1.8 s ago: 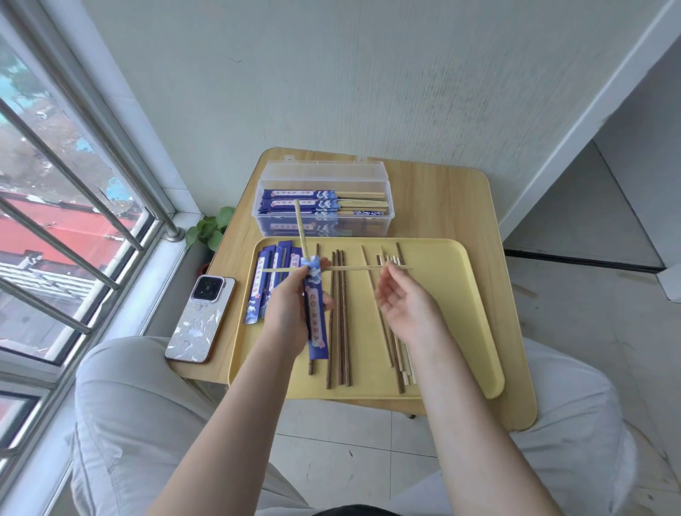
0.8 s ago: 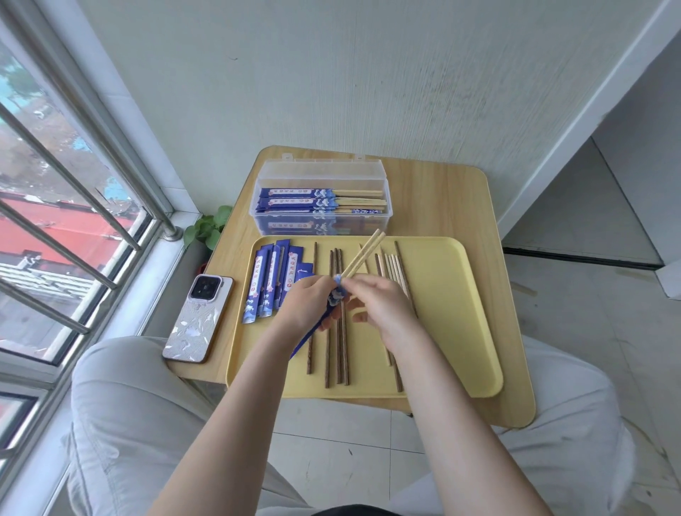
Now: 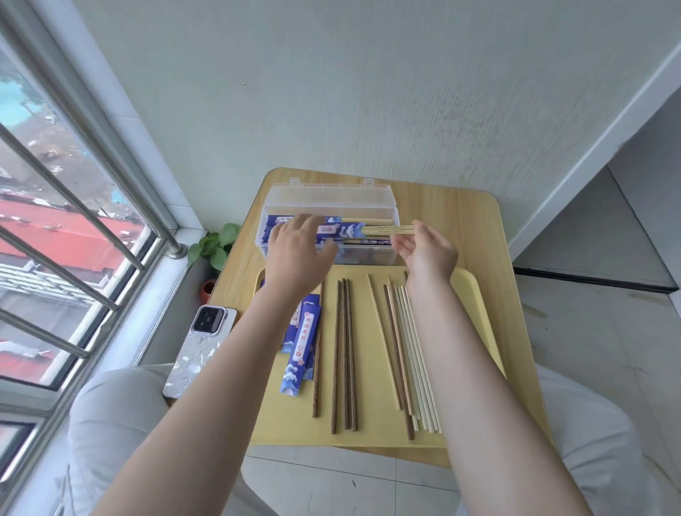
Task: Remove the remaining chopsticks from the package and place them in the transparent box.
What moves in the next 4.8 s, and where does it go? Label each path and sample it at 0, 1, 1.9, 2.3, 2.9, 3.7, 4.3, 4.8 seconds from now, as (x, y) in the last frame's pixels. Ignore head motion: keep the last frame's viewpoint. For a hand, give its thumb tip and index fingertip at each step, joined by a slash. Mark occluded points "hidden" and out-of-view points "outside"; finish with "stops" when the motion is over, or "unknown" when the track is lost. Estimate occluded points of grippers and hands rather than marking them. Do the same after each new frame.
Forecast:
blue paper chopstick sleeve: (317, 230) (303, 227) hidden hidden hidden hidden hidden hidden
blue paper chopstick sleeve: (301, 347) (291, 348) (323, 328) (374, 341) (346, 366) (356, 354) (352, 370) (346, 366)
light bamboo chopstick: hidden hidden hidden hidden hidden (384, 349) (362, 340) (361, 309)
left hand: (328, 236)/(320, 213) (309, 301)/(302, 305) (297, 297)/(281, 284) (359, 332)/(361, 309) (352, 336)/(347, 342) (364, 342)/(356, 330) (360, 326)/(371, 313) (349, 317)/(356, 300)
right hand: (415, 229)/(412, 227) (337, 312)/(346, 315) (335, 322)/(345, 312) (370, 308)/(374, 330) (389, 339)/(397, 330) (387, 340)/(396, 346) (363, 334)/(364, 340) (381, 311)/(377, 305)

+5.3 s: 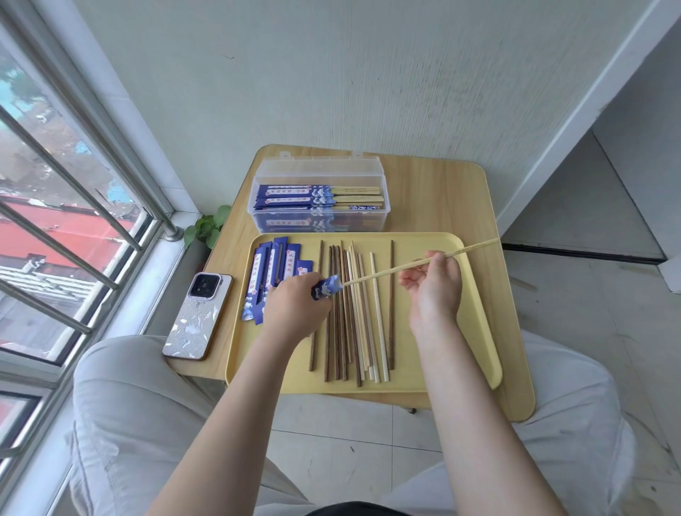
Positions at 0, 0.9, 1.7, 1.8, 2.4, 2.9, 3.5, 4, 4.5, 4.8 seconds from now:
blue paper chopstick sleeve: (321, 289) (322, 317) (316, 298) (324, 297) (317, 314) (332, 304) (315, 285) (304, 194) (296, 191) (296, 191)
light bamboo chopstick: (419, 263) (325, 279) (299, 263) (305, 261) (333, 290) (345, 291) (329, 273) (334, 189) hidden hidden
light bamboo chopstick: hidden (377, 314) (316, 270) (321, 268) (417, 260) (373, 269) (334, 275) (336, 192) hidden hidden
left hand: (318, 293)/(319, 295) (337, 280)/(335, 289) (305, 265)/(316, 269) (312, 264)/(322, 269) (321, 296)/(330, 305) (331, 297)/(341, 306) (321, 269)/(330, 287) (319, 211)/(308, 179) (321, 223)/(308, 196) (302, 259)/(298, 259)
right hand: (440, 258)/(425, 256) (384, 308)/(387, 312) (376, 286)/(374, 281) (385, 270)/(384, 267) (434, 250)/(413, 257) (378, 259)/(363, 266) (389, 242)/(380, 236) (399, 188)/(394, 186) (377, 192)/(366, 191) (343, 257)/(344, 260)

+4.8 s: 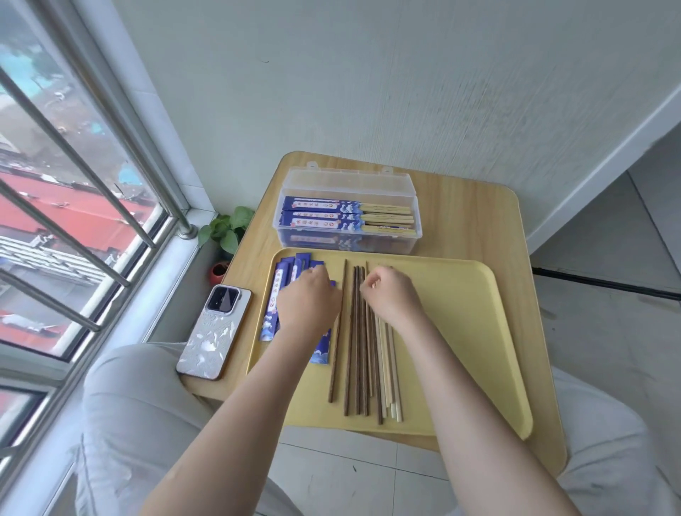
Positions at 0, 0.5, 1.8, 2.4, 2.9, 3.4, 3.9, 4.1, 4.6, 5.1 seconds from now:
blue paper chopstick sleeve: (323, 330) (323, 326) (359, 304) (348, 369) (350, 371) (350, 370) (345, 344) (340, 338) (349, 356) (350, 349)
light bamboo chopstick: hidden hidden hidden hidden (389, 342) (384, 335) (347, 311) (345, 295) (429, 292) (439, 294)
left hand: (325, 283)/(320, 282) (325, 324)/(315, 300) (348, 296)/(326, 289) (358, 330)/(353, 344) (364, 339)/(359, 348) (364, 339)/(358, 346) (345, 297)/(350, 304) (333, 288)/(341, 289) (360, 314)/(358, 318) (348, 345)/(341, 346)
right hand: (367, 284)/(368, 286) (372, 312)/(376, 312) (384, 307)/(383, 308) (400, 331)/(405, 342) (384, 340)/(395, 326) (383, 334)/(389, 329) (376, 336)/(372, 326) (407, 309)/(406, 297) (421, 291)/(417, 300) (454, 284)/(441, 292)

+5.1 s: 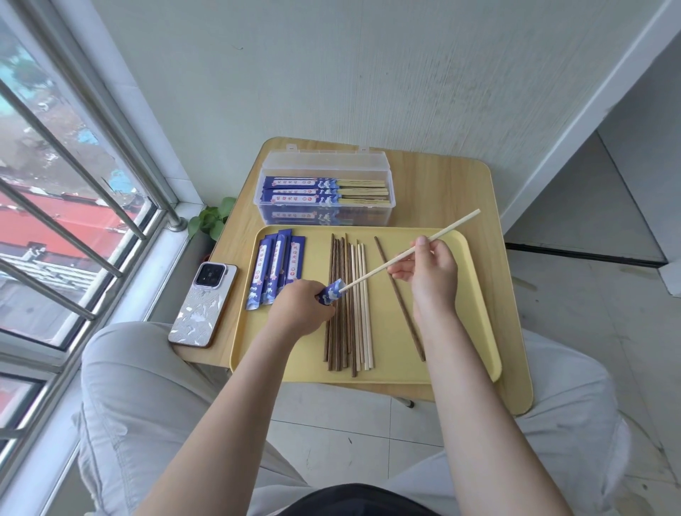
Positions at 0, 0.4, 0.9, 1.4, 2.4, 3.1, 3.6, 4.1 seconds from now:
blue paper chopstick sleeve: (325, 295) (336, 295) (317, 314) (316, 322) (324, 301) (320, 308) (317, 330) (318, 331)
light bamboo chopstick: (410, 251) (372, 267) (325, 282) (322, 287) (329, 260) (333, 271) (343, 300) (346, 303)
light bamboo chopstick: hidden hidden hidden (364, 299) (349, 289) (406, 255) (426, 254) (418, 256)
left hand: (330, 306)/(323, 308) (345, 306)/(337, 311) (338, 284)/(330, 299) (329, 285)/(333, 302) (334, 264)/(348, 273) (339, 279)/(346, 289) (348, 309)/(352, 313) (350, 309)/(351, 316)
right hand: (423, 241)/(411, 249) (388, 254)/(376, 247) (361, 283)/(359, 280) (365, 296)/(365, 295) (351, 291)/(349, 292) (409, 253)/(396, 255) (439, 246)/(424, 249) (431, 249)/(416, 252)

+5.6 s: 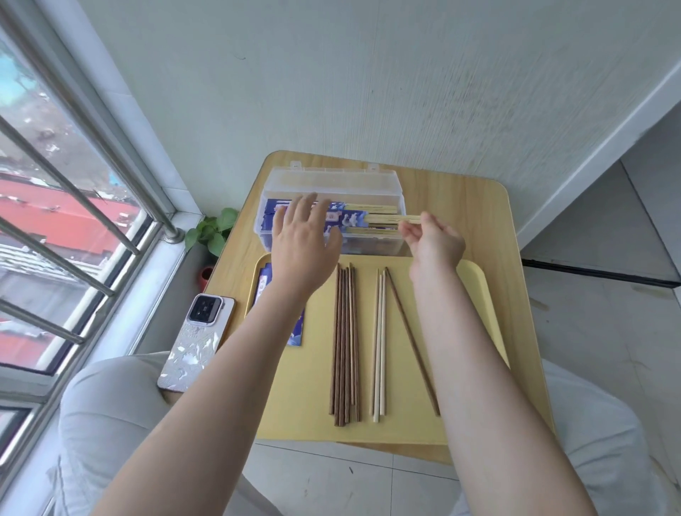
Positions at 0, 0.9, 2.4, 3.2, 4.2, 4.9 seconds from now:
blue paper chopstick sleeve: (322, 218) (307, 218) stops
blue paper chopstick sleeve: (297, 314) (293, 299) (361, 340) (325, 359) (321, 342) (335, 337)
light bamboo chopstick: (383, 343) (383, 343) (383, 343) (368, 346) (341, 318) (454, 302)
left hand: (333, 224)/(325, 199) (308, 291)/(302, 283) (359, 328)/(359, 318) (338, 319)/(337, 324) (325, 301)/(334, 300) (343, 325)/(339, 305)
right hand: (424, 220)/(423, 219) (361, 289)/(356, 293) (372, 327)/(367, 316) (369, 340)/(376, 340) (387, 333)/(386, 330) (480, 298)/(461, 296)

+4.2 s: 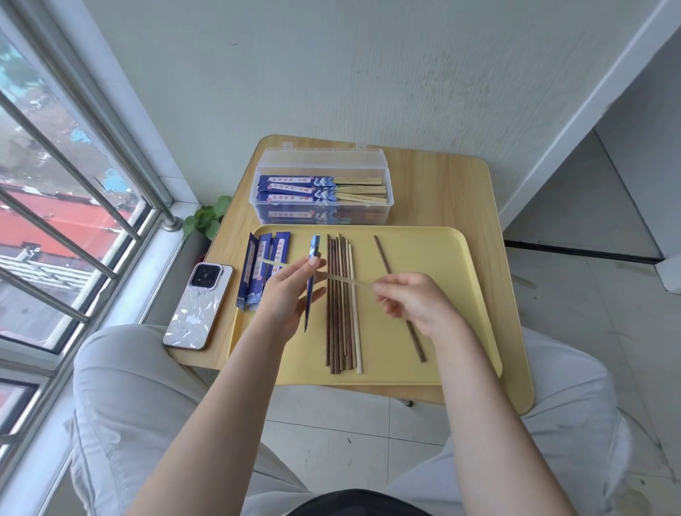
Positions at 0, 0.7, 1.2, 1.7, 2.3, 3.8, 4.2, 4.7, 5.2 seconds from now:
blue paper chopstick sleeve: (311, 282) (324, 281) (343, 280) (317, 322) (332, 315) (316, 322) (318, 323) (321, 312) (317, 282)
light bamboo chopstick: (332, 277) (434, 258) (359, 270) (320, 289) (337, 274) (342, 303) (344, 302) (338, 289) (330, 272)
light bamboo chopstick: (355, 309) (355, 309) (355, 309) (359, 315) (349, 301) (412, 269) (412, 268) (344, 289) (333, 273)
left hand: (316, 261)/(325, 261) (334, 285)/(330, 268) (355, 285)/(347, 271) (324, 286)/(330, 296) (339, 279)/(350, 287) (328, 308)/(335, 320) (332, 306)/(335, 320) (329, 293)/(334, 309) (323, 271)/(328, 289)
right hand: (375, 291)/(374, 288) (459, 255)/(442, 253) (368, 261)/(358, 272) (358, 310)/(368, 306) (353, 300)/(354, 303) (433, 261)/(419, 261) (431, 261)/(417, 260) (353, 281)/(352, 283) (385, 241)/(378, 239)

